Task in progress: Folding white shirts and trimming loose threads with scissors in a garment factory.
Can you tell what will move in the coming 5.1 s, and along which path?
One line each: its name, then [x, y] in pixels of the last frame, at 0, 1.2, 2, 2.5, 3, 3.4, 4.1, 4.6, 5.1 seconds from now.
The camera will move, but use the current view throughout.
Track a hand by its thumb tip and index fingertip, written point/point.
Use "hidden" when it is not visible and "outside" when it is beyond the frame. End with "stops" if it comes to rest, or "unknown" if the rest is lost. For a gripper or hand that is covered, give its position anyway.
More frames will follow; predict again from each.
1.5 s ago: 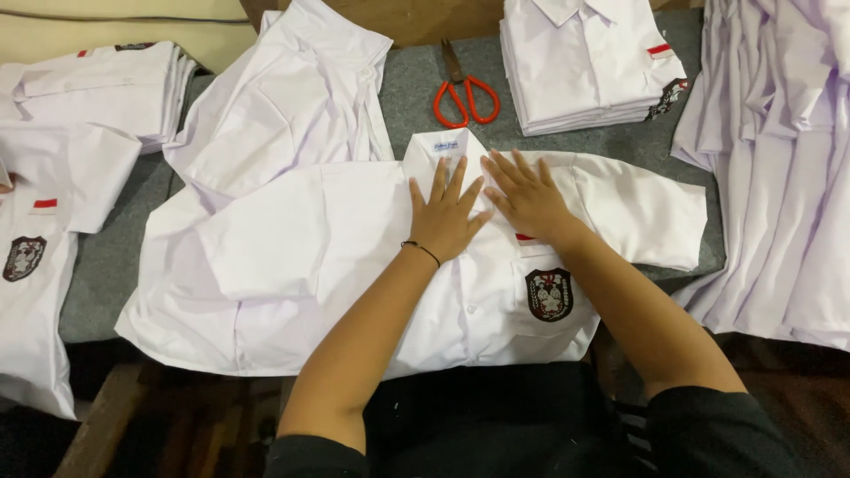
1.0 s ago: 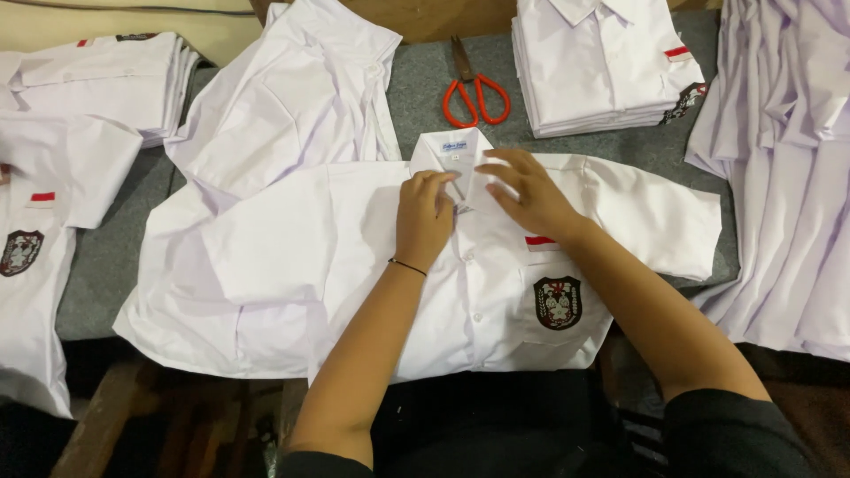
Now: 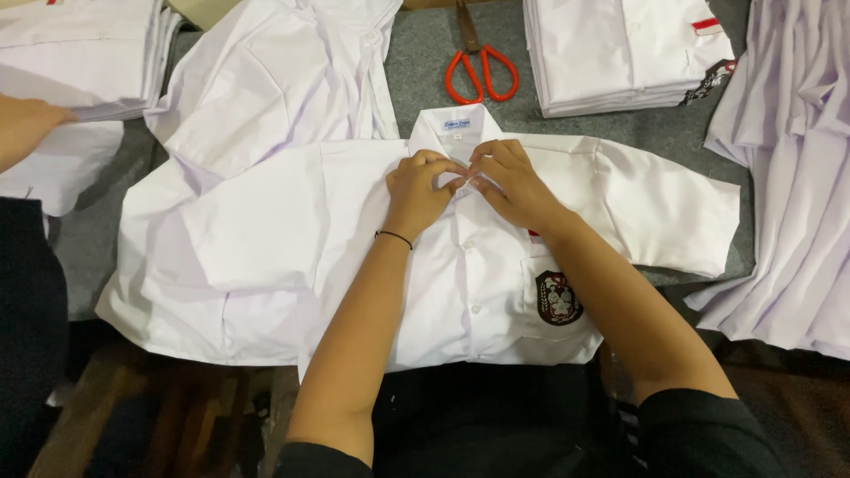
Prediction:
left hand: [461, 183]/[464, 176] [460, 186]/[461, 185] [464, 183]/[457, 162] [465, 183]/[444, 144] [462, 182]/[463, 160] [460, 183]/[464, 160] [460, 181]/[469, 159] [463, 186]/[475, 156] [489, 116]/[514, 93]
right hand: [473, 180]/[470, 178] [475, 178]/[473, 171] [475, 171]/[468, 170] [474, 159]/[479, 157] [471, 117]/[489, 123] [485, 135]/[484, 137] [496, 86]/[494, 92] [487, 111]/[490, 106] [494, 118]/[509, 105]

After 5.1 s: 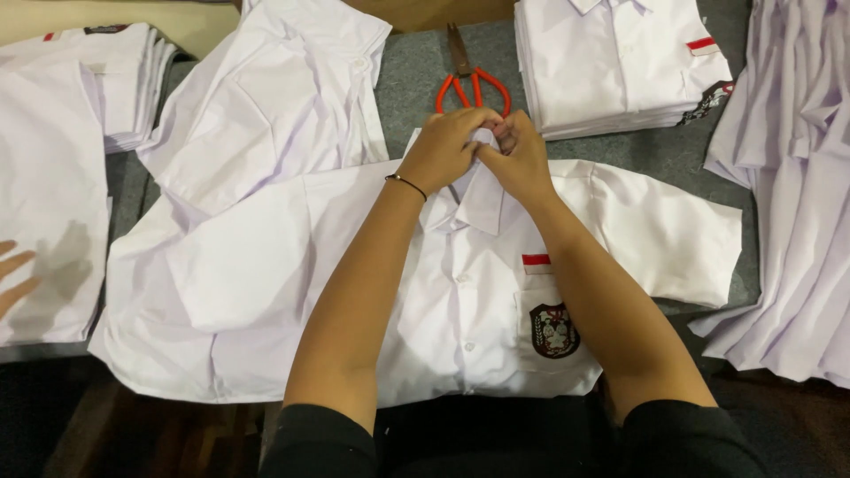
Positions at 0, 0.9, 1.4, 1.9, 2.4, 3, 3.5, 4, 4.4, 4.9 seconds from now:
left hand: [475, 149]/[499, 126] [474, 134]/[479, 132] [467, 123]/[471, 131] [430, 120]/[424, 146] [424, 135]/[411, 136] [466, 229]/[477, 205] stops
right hand: [481, 149]/[496, 136] [475, 139]/[480, 129] [473, 138]/[474, 136] [478, 134]/[487, 137] [468, 143]/[489, 146] [472, 143]/[496, 150] [546, 165]/[566, 160] [586, 152]/[615, 165] [512, 227]/[516, 216] [508, 206]/[512, 203]

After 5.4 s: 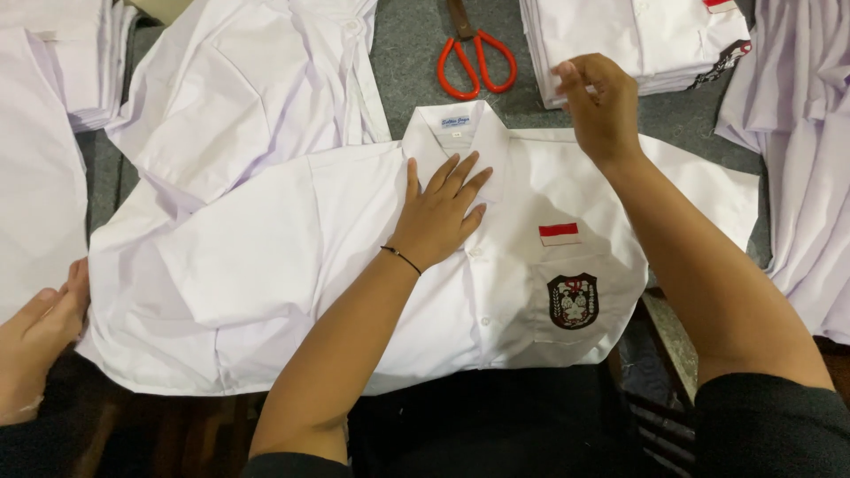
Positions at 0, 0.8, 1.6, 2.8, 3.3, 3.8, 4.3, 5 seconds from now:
white short-sleeved shirt with crest pocket and flag patch: [478, 259] [478, 259] [478, 259] [478, 259] [478, 259] [478, 258] [498, 240] [480, 239]
left hand: [481, 207]/[487, 172] [481, 207]/[488, 172] [481, 207]/[488, 171] [480, 206]/[490, 172] [483, 207]/[491, 172] [363, 167]/[346, 125] [286, 113]/[242, 129] [356, 304]/[329, 256]
right hand: [565, 65]/[560, 91] [589, 98]/[572, 125] [610, 80]/[579, 132] [625, 93]/[592, 134] [610, 94]/[589, 130] [616, 143]/[621, 129] [746, 43]/[754, 43] [654, 229]/[657, 236]

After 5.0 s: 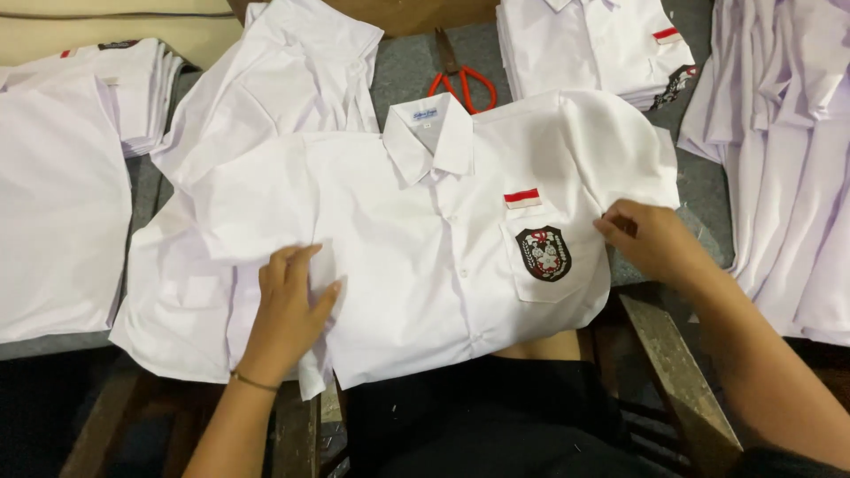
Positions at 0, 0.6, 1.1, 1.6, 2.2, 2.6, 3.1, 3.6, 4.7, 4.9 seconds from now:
white short-sleeved shirt with crest pocket and flag patch: [449, 234] [456, 235] [460, 243] [454, 244] [482, 261] [473, 274] [472, 274] [470, 275] [462, 275] [462, 275]
left hand: [339, 285]/[319, 246] [346, 341]/[336, 330] [312, 336]/[308, 349] [366, 367]/[365, 329] [321, 365]/[318, 309] [358, 372]/[361, 338] [344, 377]/[350, 375] [337, 375]/[329, 390] [453, 305]/[454, 281] [447, 306]/[451, 281]
right hand: [601, 224]/[607, 231] [590, 275]/[596, 280] [622, 253]/[630, 259] [574, 305]/[556, 292] [634, 239]/[623, 240] [605, 296]/[588, 271] [604, 306]/[590, 293] [622, 301]/[635, 291] [662, 151]/[638, 159] [673, 124]/[667, 127]

